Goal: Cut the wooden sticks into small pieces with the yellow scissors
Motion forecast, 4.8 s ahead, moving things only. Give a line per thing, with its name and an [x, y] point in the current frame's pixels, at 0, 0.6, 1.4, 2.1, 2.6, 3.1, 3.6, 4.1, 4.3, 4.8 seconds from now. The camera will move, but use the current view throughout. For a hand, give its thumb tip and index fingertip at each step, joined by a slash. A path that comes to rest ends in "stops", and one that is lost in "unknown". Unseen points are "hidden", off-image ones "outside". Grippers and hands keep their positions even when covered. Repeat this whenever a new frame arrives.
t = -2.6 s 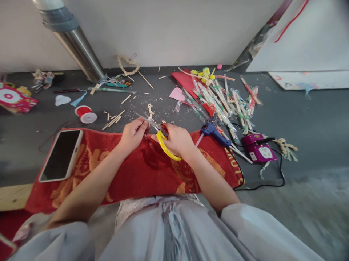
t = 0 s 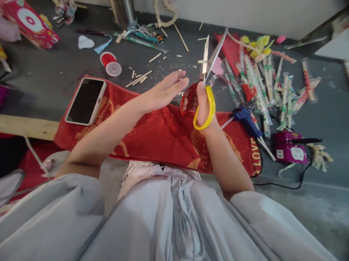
scissors with yellow and red handles: [203, 87] [206, 88] [205, 90] [206, 90] [199, 93] [196, 95] [194, 98] [180, 102] [176, 102] [179, 104]
thin wooden stick: hidden hidden hidden hidden hidden hidden [185, 74] [167, 81] [164, 83] [168, 83]
left hand: [184, 82]/[188, 76] [135, 100]/[141, 101] [133, 160]/[136, 145] [121, 136]/[124, 128] [103, 100]/[67, 70] [129, 89]/[124, 68] [180, 80]/[181, 81] [166, 83]/[162, 93] [164, 84]/[159, 95] [176, 81]/[169, 98]
right hand: [204, 77]/[184, 98] [206, 80]/[187, 99] [221, 79]/[186, 99] [218, 81]/[187, 99] [199, 88]/[181, 101] unknown

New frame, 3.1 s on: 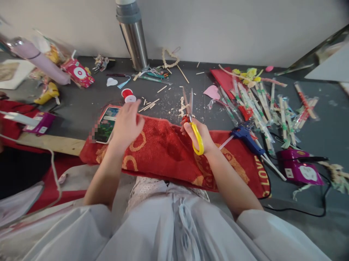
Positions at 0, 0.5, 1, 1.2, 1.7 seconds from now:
scissors with yellow and red handles: [196, 119] [194, 121] [183, 124] stops
thin wooden stick: hidden [185, 105] [172, 108] [169, 110] [172, 111]
left hand: [142, 115]/[140, 100] [181, 110]/[183, 109] [171, 110]/[168, 117] [169, 111]/[165, 119] [178, 111]/[173, 121]

